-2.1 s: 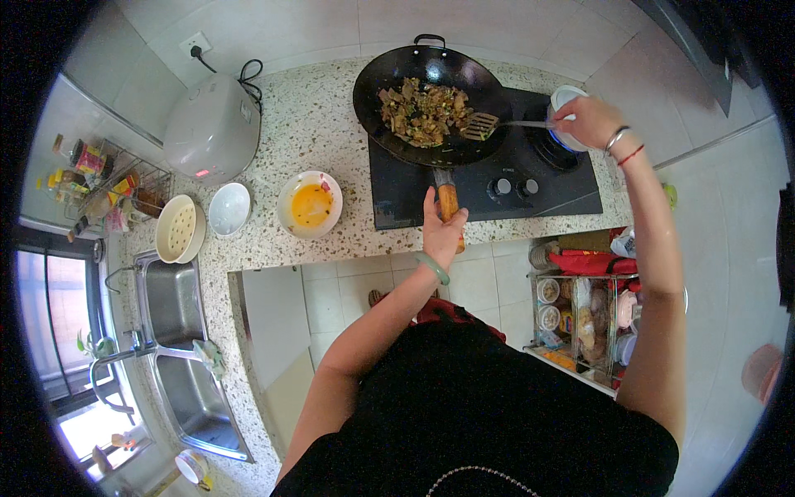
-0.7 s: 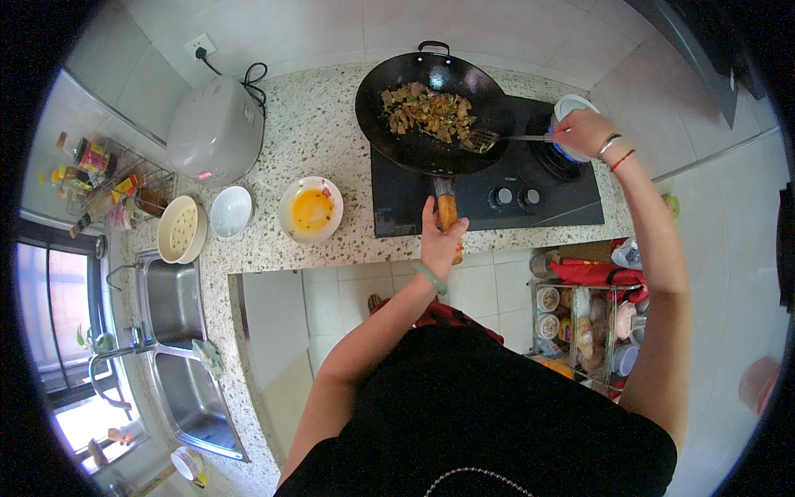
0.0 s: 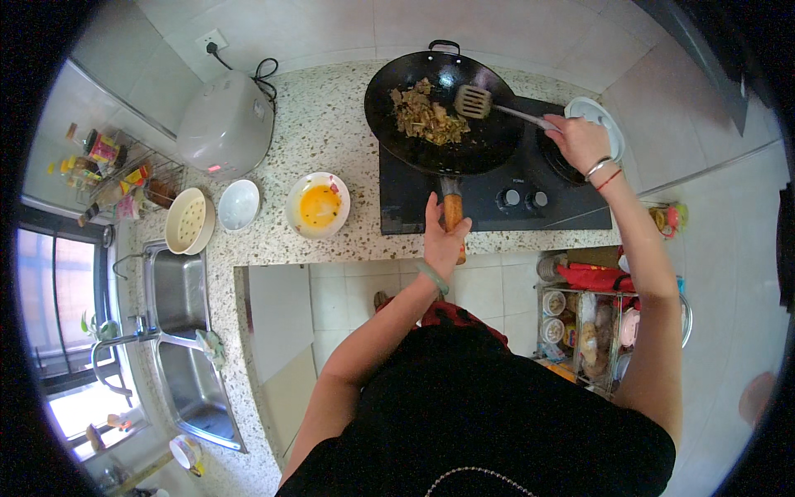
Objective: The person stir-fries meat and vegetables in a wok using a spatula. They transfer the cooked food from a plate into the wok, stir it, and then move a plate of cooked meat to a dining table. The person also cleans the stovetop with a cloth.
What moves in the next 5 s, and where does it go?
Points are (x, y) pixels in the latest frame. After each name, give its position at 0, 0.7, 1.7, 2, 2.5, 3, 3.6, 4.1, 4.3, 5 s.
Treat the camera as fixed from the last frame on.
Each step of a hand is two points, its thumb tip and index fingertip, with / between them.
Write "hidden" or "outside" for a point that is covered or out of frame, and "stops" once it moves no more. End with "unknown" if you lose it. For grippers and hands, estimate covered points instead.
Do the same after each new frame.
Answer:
slotted metal spatula: (504, 109) (455, 112) (476, 148) (474, 126) (505, 94) (444, 83) (506, 150) (498, 159) (494, 170) (499, 180)
left hand: (468, 218)/(433, 193) (467, 217)/(433, 194) (468, 217)/(435, 193) (468, 217)/(434, 191) (466, 216)/(430, 184) (464, 220)/(427, 186) (461, 217)/(425, 186) (450, 216)/(419, 187) (475, 220)/(449, 189) (601, 200)/(592, 179)
right hand: (552, 132)/(551, 119) (475, 120)/(471, 133) (506, 166)/(493, 180) (511, 159)/(507, 167) (548, 114)/(549, 104) (501, 70)/(488, 62) (557, 186)/(538, 161) (529, 193)/(522, 172) (512, 206)/(513, 182) (610, 155)/(608, 155)

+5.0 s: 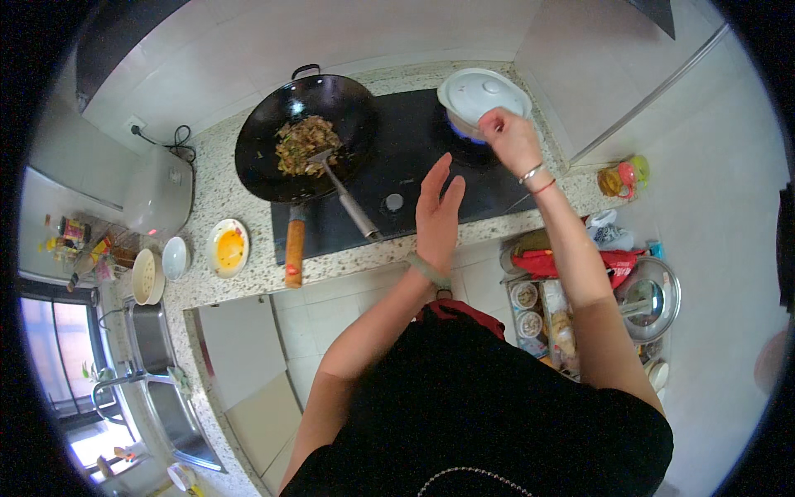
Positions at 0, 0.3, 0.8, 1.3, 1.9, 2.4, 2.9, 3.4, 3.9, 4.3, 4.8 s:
white ceramic pot lid: (484, 97) (484, 102) (482, 102) (479, 104) (479, 104) (480, 102) (490, 77) (480, 101) (480, 103) (487, 102) (487, 102)
left hand: (457, 182)/(447, 159) (474, 140)/(457, 127) (432, 95)/(430, 94) (417, 95)/(416, 97) (423, 94)/(417, 88) (429, 119)/(432, 131) (423, 132)/(424, 138) (425, 154)/(437, 169) (443, 165)/(447, 171) (425, 222)/(424, 220) (413, 225)/(413, 223)
right hand: (484, 123)/(485, 124) (499, 84)/(501, 83) (483, 91)/(490, 85) (482, 92)/(488, 86) (485, 94)/(491, 87) (480, 94)/(488, 86) (497, 61)/(509, 61) (483, 91)/(490, 83) (475, 86)/(482, 84) (432, 185)/(442, 186) (419, 187)/(437, 184)

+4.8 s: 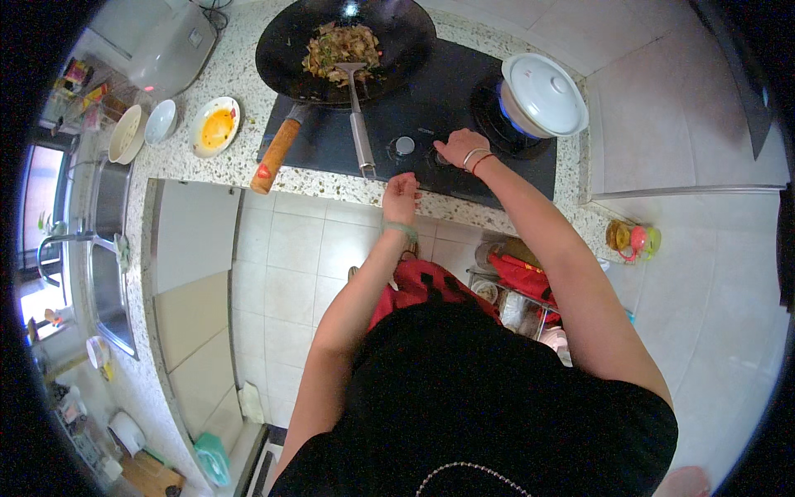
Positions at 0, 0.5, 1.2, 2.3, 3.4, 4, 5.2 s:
light green cloth: (123, 251) (123, 251) (123, 251) (123, 251) (139, 242) (260, 246) (417, 121)
left hand: (411, 178)/(412, 176) (400, 189)/(402, 188) (396, 194)/(398, 194) (224, 245)/(213, 234) (120, 247)/(130, 239) (243, 228)/(257, 240) (417, 206)/(413, 194)
right hand: (435, 143)/(455, 149) (438, 143)/(454, 151) (450, 140)/(456, 157) (219, 245)/(219, 243) (127, 220)/(133, 227) (243, 252)/(249, 247) (418, 135)/(406, 129)

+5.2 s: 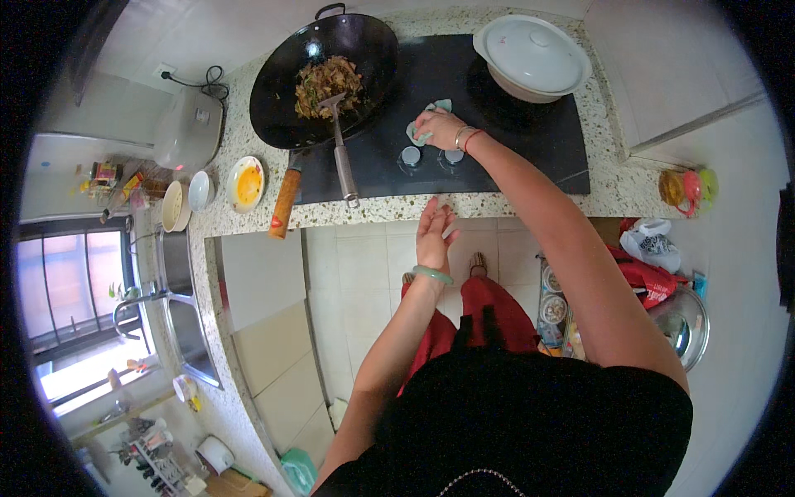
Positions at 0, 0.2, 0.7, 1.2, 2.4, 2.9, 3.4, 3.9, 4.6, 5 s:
light green cloth: (427, 124) (426, 125) (427, 125) (487, 158) (482, 109) (496, 164) (483, 28) (447, 206) (403, 219) (419, 203)
round silver stove knob: (410, 155) (410, 155) (410, 155) (410, 155) (410, 155) (410, 155) (410, 155) (410, 155) (420, 155) (426, 153)
left hand: (439, 210)/(436, 198) (444, 208)/(440, 197) (458, 203)/(450, 191) (472, 185)/(470, 175) (459, 125)/(451, 122) (472, 168)/(471, 161) (489, 170)/(487, 161) (435, 196)/(438, 186) (398, 212)/(402, 205) (416, 199)/(419, 195)
right hand: (430, 139)/(417, 136) (440, 137)/(420, 146) (438, 145)/(431, 153) (496, 183)/(486, 183) (487, 111)/(482, 111) (498, 164)/(491, 158) (478, 35)/(475, 31) (438, 183)/(437, 181) (421, 159)/(428, 141) (428, 157)/(433, 141)

